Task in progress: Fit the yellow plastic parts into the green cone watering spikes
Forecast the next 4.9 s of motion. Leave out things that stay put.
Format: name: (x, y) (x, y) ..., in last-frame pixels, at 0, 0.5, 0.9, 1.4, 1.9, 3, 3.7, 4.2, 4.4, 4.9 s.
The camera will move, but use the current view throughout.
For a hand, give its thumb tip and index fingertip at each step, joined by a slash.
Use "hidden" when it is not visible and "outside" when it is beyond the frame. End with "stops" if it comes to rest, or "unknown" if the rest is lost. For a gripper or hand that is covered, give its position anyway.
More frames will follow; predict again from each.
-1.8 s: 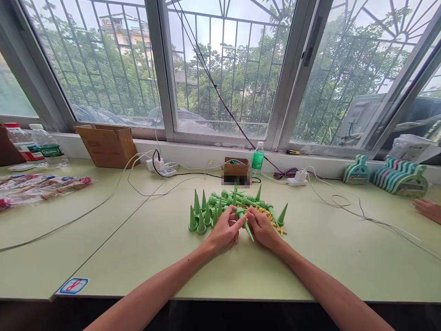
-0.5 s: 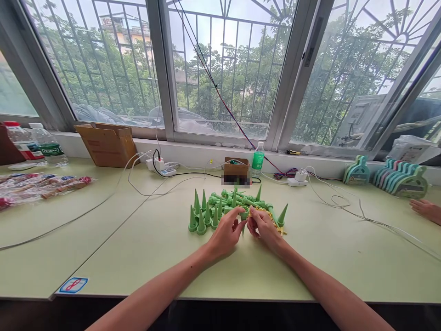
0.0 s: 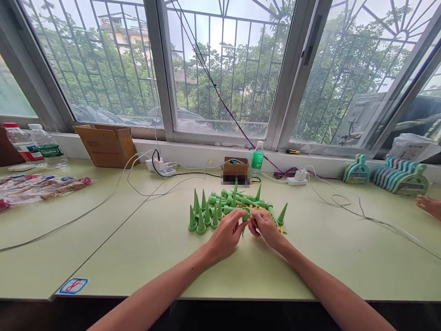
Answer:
left hand: (246, 223)/(249, 218) (241, 210)/(242, 224) (244, 213)/(241, 226) (248, 222)/(245, 222) (242, 212)/(242, 209) (245, 217)/(243, 209) (240, 209)/(244, 230) (249, 224)/(248, 226) (248, 227)/(250, 223) (245, 213)/(243, 218)
right hand: (250, 209)/(259, 230) (254, 205)/(253, 223) (248, 212)/(252, 227) (248, 210)/(254, 232) (253, 205)/(253, 221) (253, 205)/(255, 224) (250, 211)/(251, 222) (250, 209)/(255, 229) (249, 210)/(257, 232) (252, 204)/(254, 222)

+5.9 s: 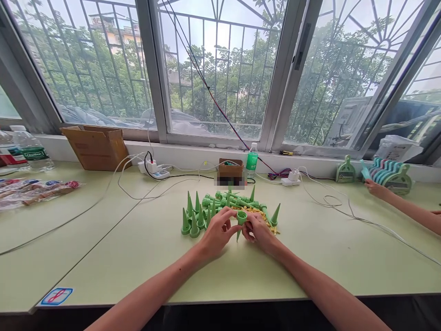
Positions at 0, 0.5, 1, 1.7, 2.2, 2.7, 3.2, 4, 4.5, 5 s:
left hand: (242, 226)/(241, 220) (237, 221)/(239, 215) (239, 215)/(237, 221) (241, 221)/(244, 222) (237, 214)/(239, 214) (237, 215)/(239, 225) (237, 215)/(239, 225) (239, 216)/(236, 229) (239, 217)/(236, 229) (237, 217)/(237, 222)
right hand: (243, 213)/(253, 229) (243, 209)/(248, 228) (241, 214)/(245, 226) (240, 212)/(244, 232) (237, 216)/(243, 230) (236, 222)/(245, 233) (236, 226)/(242, 236) (235, 227)/(242, 237) (235, 227)/(242, 237) (236, 225)/(240, 233)

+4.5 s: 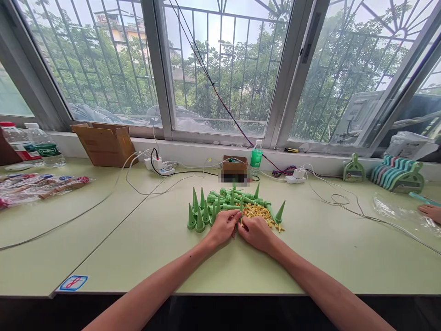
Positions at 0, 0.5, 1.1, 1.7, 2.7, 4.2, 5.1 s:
green cone watering spike: (241, 214) (239, 213) (237, 216) (238, 227) stops
small yellow plastic part: hidden hidden (250, 206) (250, 206) (243, 210) stops
left hand: (243, 213)/(240, 225) (241, 213)/(241, 218) (240, 213)/(238, 218) (239, 214)/(240, 211) (240, 211)/(239, 223) (241, 212)/(241, 218) (238, 209)/(240, 219)
right hand: (240, 223)/(246, 232) (241, 221)/(244, 229) (252, 204)/(251, 208) (253, 205)/(250, 207) (247, 212)/(245, 214) (246, 212)/(246, 216) (244, 211)/(243, 212)

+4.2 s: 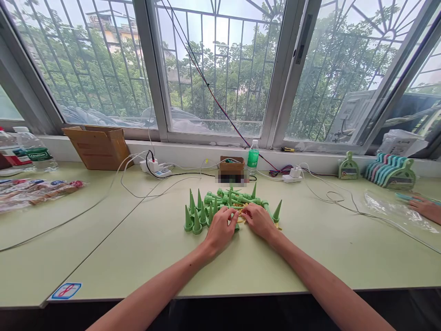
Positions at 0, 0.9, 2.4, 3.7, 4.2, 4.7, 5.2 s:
green cone watering spike: (236, 227) (236, 227) (235, 221) (232, 214) stops
left hand: (238, 213)/(239, 219) (236, 210)/(237, 220) (245, 226)/(241, 220) (240, 216)/(238, 207) stops

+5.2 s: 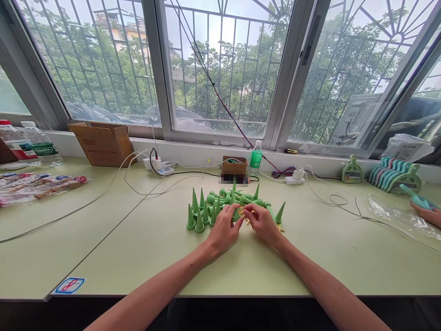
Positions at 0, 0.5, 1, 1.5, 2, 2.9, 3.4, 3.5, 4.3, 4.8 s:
right hand: (245, 211)/(243, 214) (245, 208)/(249, 221) (245, 209)/(246, 215) (244, 210)/(249, 224) (245, 210)/(244, 215) (244, 212)/(245, 215) (246, 210)/(252, 222) stops

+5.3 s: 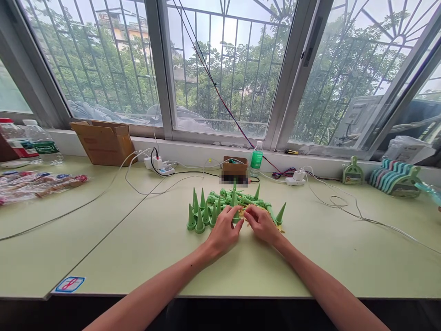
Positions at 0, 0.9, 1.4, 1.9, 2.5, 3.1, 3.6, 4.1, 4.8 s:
right hand: (245, 213)/(247, 219) (246, 211)/(245, 216) (246, 212)/(247, 218) (246, 211)/(249, 219) (245, 212)/(246, 218) (245, 211)/(247, 219) (245, 211)/(248, 219) (251, 204)/(249, 215) (251, 204)/(248, 215)

